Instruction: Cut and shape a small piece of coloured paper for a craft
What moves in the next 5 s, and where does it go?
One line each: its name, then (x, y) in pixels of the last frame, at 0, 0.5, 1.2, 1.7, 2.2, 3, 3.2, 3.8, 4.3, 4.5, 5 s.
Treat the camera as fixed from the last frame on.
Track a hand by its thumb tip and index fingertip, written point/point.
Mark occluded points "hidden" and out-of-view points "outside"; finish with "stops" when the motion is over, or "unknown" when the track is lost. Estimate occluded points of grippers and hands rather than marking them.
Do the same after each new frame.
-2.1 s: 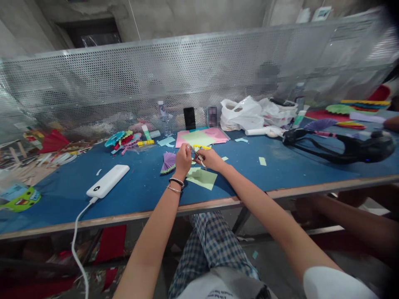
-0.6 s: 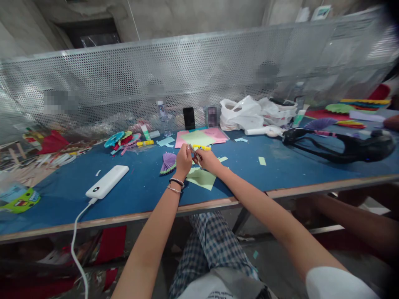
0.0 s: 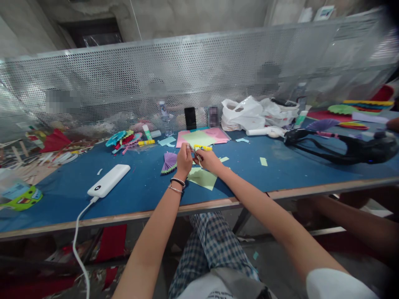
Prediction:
small white-handled scissors: (196, 156) (195, 155) (194, 156) (197, 154) (202, 150) (200, 158) stops
left hand: (189, 146)/(191, 150) (188, 146)/(190, 151) (186, 145)/(189, 151) (185, 145)/(188, 150) (185, 144)/(189, 149) (160, 143)/(170, 146) (161, 148)/(168, 148) (164, 149)/(169, 149) (168, 147)/(173, 148) (185, 144)/(188, 149) (198, 148)/(199, 155)
right hand: (196, 159)/(196, 158) (194, 159)/(195, 158) (195, 159)/(194, 158) (194, 157)/(195, 155) (198, 152)/(200, 145) (200, 161)/(196, 146) (198, 163)/(194, 160) (190, 176)/(187, 177) (188, 171)/(186, 172) (195, 155)/(190, 154) (199, 150)/(196, 149)

